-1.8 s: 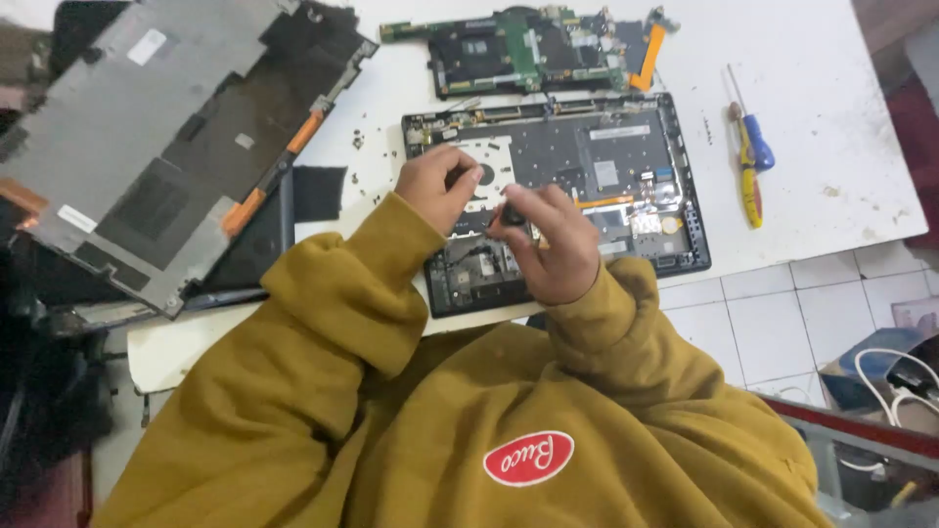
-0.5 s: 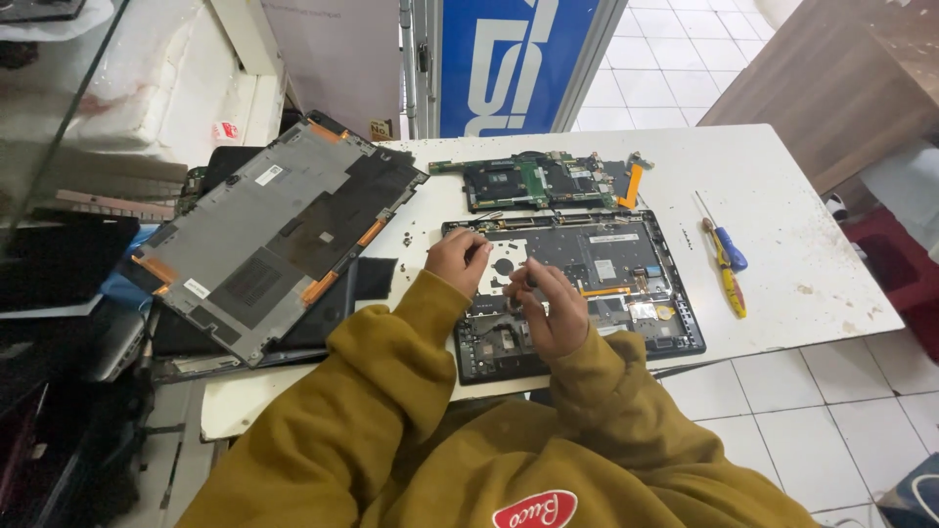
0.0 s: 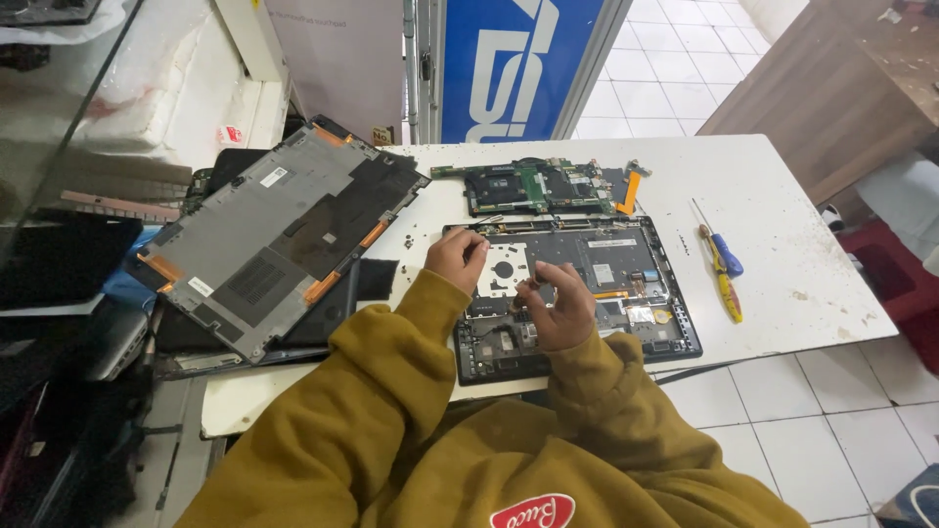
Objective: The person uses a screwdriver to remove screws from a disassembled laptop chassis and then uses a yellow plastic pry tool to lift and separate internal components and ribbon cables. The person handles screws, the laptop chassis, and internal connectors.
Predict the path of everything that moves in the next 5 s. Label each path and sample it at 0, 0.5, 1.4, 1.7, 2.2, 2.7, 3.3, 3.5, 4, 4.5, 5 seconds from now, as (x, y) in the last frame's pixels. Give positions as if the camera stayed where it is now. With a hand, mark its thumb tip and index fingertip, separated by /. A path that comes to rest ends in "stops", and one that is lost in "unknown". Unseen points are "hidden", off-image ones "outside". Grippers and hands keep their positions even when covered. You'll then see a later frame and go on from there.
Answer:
orange and black screwdriver: (530, 292) (533, 288) (516, 292) (516, 293) (514, 294) (520, 293) (544, 287) (555, 283) (570, 270) stops
left hand: (485, 242)/(485, 243) (469, 210)/(472, 213) (428, 235)/(433, 232) (417, 263)/(419, 265) (419, 270)/(417, 282) (424, 267)/(421, 283) (463, 240)/(463, 244) (486, 254)/(490, 254) stops
right hand: (524, 287)/(539, 262) (526, 288)/(538, 270) (522, 289)/(525, 270) (523, 292)/(526, 271) (521, 293)/(524, 275) (525, 291)/(530, 273) (556, 286)/(574, 276) (581, 283)/(614, 271) (601, 277)/(622, 260) (602, 280)/(623, 267) (603, 281)/(624, 268)

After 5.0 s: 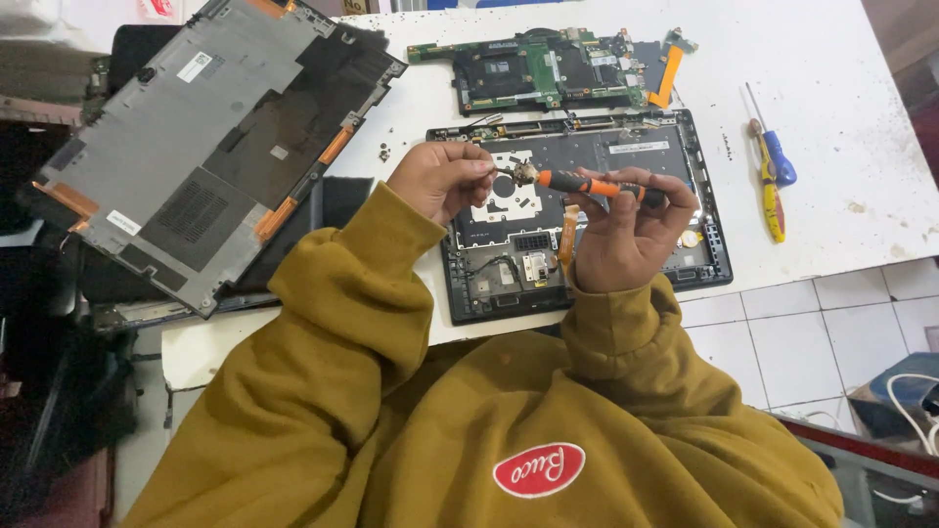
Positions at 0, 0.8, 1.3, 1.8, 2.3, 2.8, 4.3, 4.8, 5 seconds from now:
orange and black screwdriver: (590, 185) (589, 186) (590, 186) (572, 190) (546, 202) (540, 210) (514, 220) (514, 215) (512, 222)
left hand: (487, 163)/(490, 166) (491, 164)/(493, 166) (489, 158)/(496, 167) (465, 138)/(471, 146) (476, 155)/(481, 160) (478, 156)/(484, 161) (484, 161)/(487, 163) (488, 157)/(481, 173) (487, 158)/(480, 175)
right hand: (631, 198)/(661, 181) (627, 198)/(658, 184) (628, 197)/(659, 183) (603, 184)/(637, 152) (566, 191)/(586, 153) (556, 201)/(571, 161) (520, 218)/(533, 168) (539, 205)/(540, 161) (516, 214)/(527, 174)

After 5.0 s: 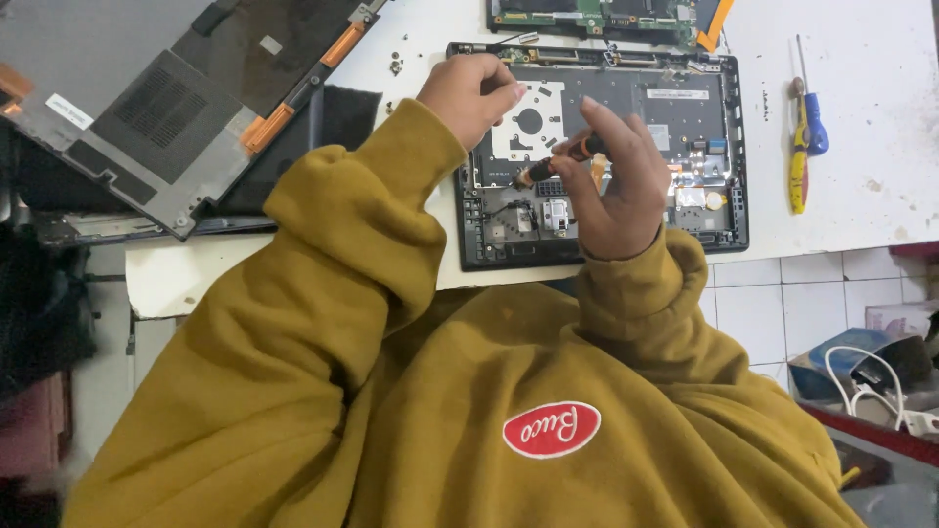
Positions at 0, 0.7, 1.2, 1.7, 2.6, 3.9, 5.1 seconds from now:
orange and black screwdriver: (558, 161) (562, 160) (560, 157) (554, 154) (554, 163) (549, 162) (634, 131)
left hand: (521, 85)/(510, 104) (427, 1)/(431, 7) (396, 108)/(402, 124) (399, 110)/(405, 126) (398, 119)/(407, 128) (401, 98)/(395, 119) (508, 93)/(509, 96)
right hand: (562, 152)/(586, 104) (582, 151)/(600, 95) (560, 145)/(581, 110) (575, 145)/(590, 91) (551, 147)/(575, 124) (555, 148)/(570, 117) (681, 131)/(731, 97)

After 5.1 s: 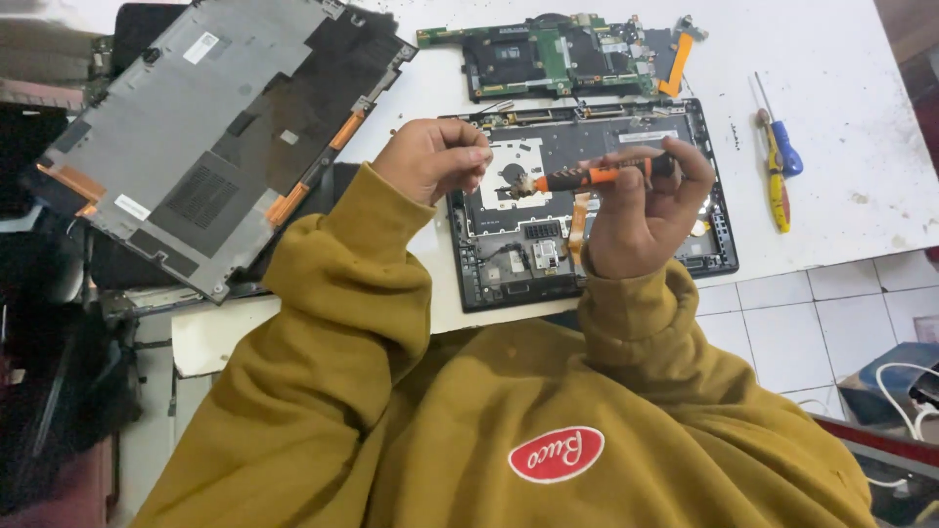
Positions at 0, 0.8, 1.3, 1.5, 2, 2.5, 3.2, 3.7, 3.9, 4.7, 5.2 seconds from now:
orange and black screwdriver: (594, 176) (595, 173) (598, 172) (597, 173) (597, 172) (598, 170) (598, 170) (599, 170) (598, 170) (555, 196) (532, 205)
left hand: (486, 154)/(488, 156) (493, 161)/(497, 165) (494, 158)/(497, 164) (493, 158)/(499, 163) (494, 156)/(498, 161) (494, 156)/(498, 160) (493, 148)/(498, 157) (495, 152)/(501, 157) (497, 154)/(500, 159) (471, 123)/(484, 141) (477, 126)/(488, 145)
right hand: (634, 172)/(672, 140) (642, 180)/(674, 162) (644, 180)/(679, 162) (644, 180)/(678, 162) (641, 180)/(676, 162) (641, 182)/(676, 164) (641, 182)/(675, 164) (641, 181)/(675, 163) (642, 181)/(676, 163) (575, 185)/(593, 153) (547, 194)/(560, 161)

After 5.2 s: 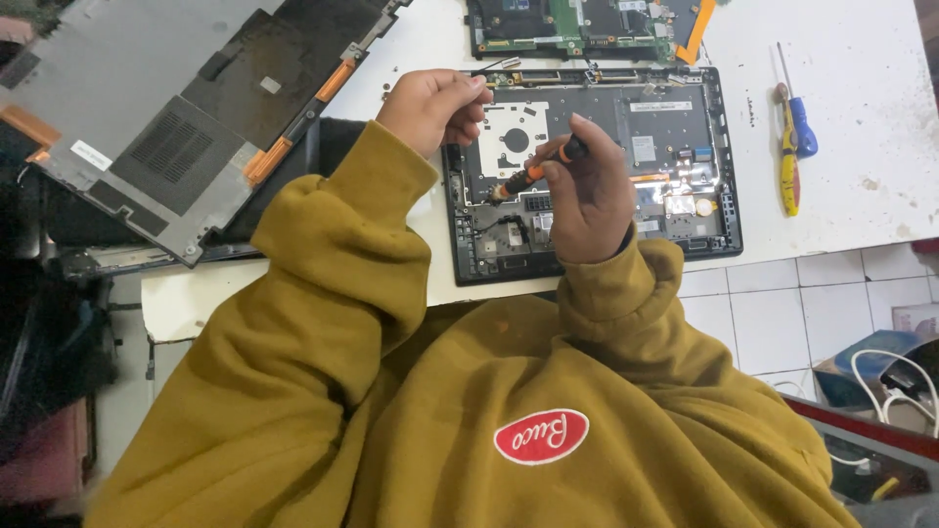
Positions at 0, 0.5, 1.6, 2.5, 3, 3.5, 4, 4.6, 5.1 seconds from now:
orange and black screwdriver: (537, 172) (525, 173) (508, 183) (503, 181) (509, 176) (498, 182) (497, 185) (508, 169) (729, 145)
left hand: (479, 82)/(490, 104) (478, 81)/(491, 102) (487, 88)/(491, 107) (469, 70)/(480, 91) outside outside/(343, 10) outside/(371, 16) (386, 10)/(390, 33) (395, 45)/(405, 45)
right hand: (554, 161)/(571, 123) (551, 166)/(565, 119) (526, 180)/(529, 125) (518, 168)/(506, 120) (511, 177)/(507, 130) (514, 166)/(497, 155) (510, 183)/(498, 152) (522, 168)/(513, 146) (790, 133)/(820, 119)

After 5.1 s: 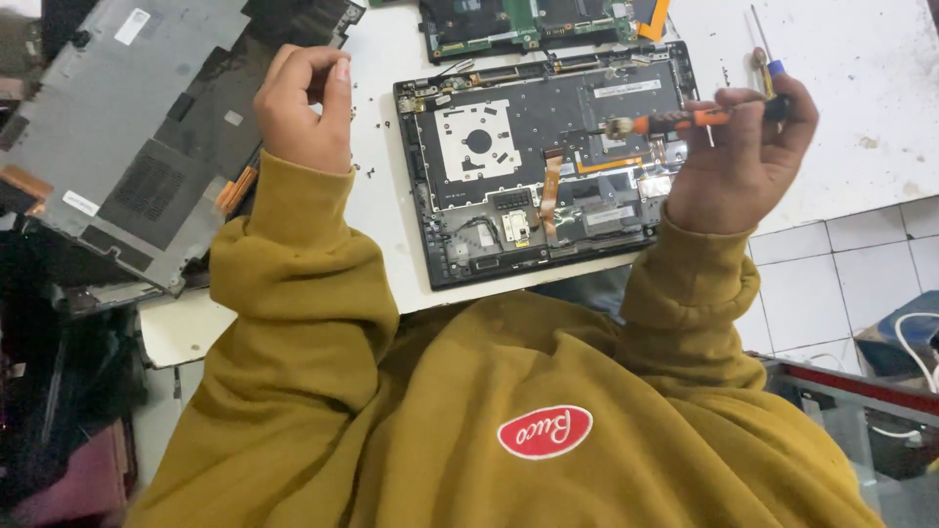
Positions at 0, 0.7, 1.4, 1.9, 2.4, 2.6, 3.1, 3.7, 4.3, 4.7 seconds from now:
orange and black screwdriver: (695, 119) (730, 151) (694, 165) (727, 142) (788, 112) (799, 114) (756, 126) (736, 124) stops
yellow-handled tool: (766, 81) (766, 81) (766, 81) (766, 81) (766, 81) (766, 81) (766, 81) (775, 114) (689, 122) (483, 153)
left hand: (336, 64)/(348, 61) (450, 189)/(455, 181) (581, 226)/(580, 199) (566, 238)/(556, 193) (560, 258)/(551, 197) (559, 261)/(552, 198) (560, 264)/(551, 208) (561, 259)/(553, 211) (490, 269)/(479, 246) (485, 266)/(473, 256)
right hand: (749, 102)/(778, 83) (759, 137)/(768, 126) (723, 135)/(731, 117) (759, 119)/(759, 107) (804, 122)/(820, 123) (815, 131)/(831, 133) (751, 152)/(766, 155) (790, 134)/(794, 126) (712, 163)/(704, 119) (522, 178)/(491, 151)

